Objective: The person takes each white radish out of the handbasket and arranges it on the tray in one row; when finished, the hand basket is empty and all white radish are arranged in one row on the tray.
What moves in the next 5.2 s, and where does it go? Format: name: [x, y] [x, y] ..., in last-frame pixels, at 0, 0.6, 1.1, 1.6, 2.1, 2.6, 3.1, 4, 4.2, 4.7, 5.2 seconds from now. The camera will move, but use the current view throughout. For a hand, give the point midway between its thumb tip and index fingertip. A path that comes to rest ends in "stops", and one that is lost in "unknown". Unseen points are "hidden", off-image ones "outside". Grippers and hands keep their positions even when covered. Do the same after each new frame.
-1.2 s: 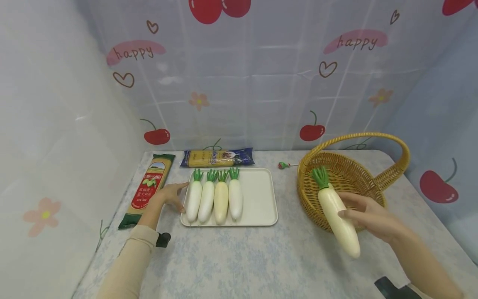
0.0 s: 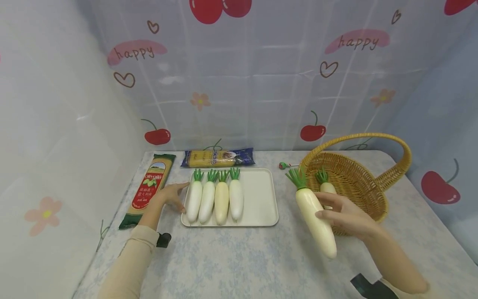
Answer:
white radish with green top: [314, 218] [300, 216] [286, 210] [273, 202] [267, 196] [262, 193] [257, 192] [252, 195] stops
right hand: [314, 204] [299, 202] [288, 198] [276, 191] [271, 185] [266, 182] [261, 183] [257, 186] [256, 187] stops

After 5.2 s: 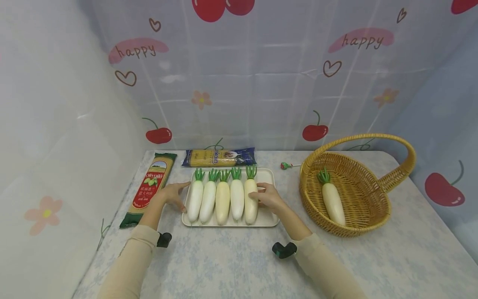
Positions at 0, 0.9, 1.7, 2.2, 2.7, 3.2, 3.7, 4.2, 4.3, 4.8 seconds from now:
right hand: [255, 189] [256, 192] [257, 194] [259, 194] [271, 193] [302, 186] [326, 184] [336, 181] [337, 181] [340, 180]

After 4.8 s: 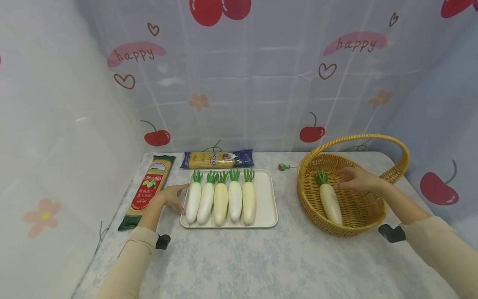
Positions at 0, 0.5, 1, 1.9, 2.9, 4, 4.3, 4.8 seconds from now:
white radish with green top: [330, 202] [330, 202] [330, 201] [329, 201] [339, 189] [345, 211] [346, 217] [343, 229]
right hand: [336, 180] [333, 185] [329, 190] [327, 193] [339, 177] [348, 196] [347, 202] [344, 212]

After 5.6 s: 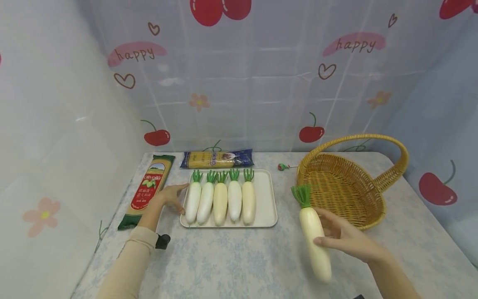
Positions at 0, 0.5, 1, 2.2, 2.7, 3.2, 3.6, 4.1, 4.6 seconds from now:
white radish with green top: [314, 238] [294, 229] [280, 209] [266, 191] [264, 196] stops
right hand: [314, 223] [294, 216] [283, 198] [269, 182] [268, 187] stops

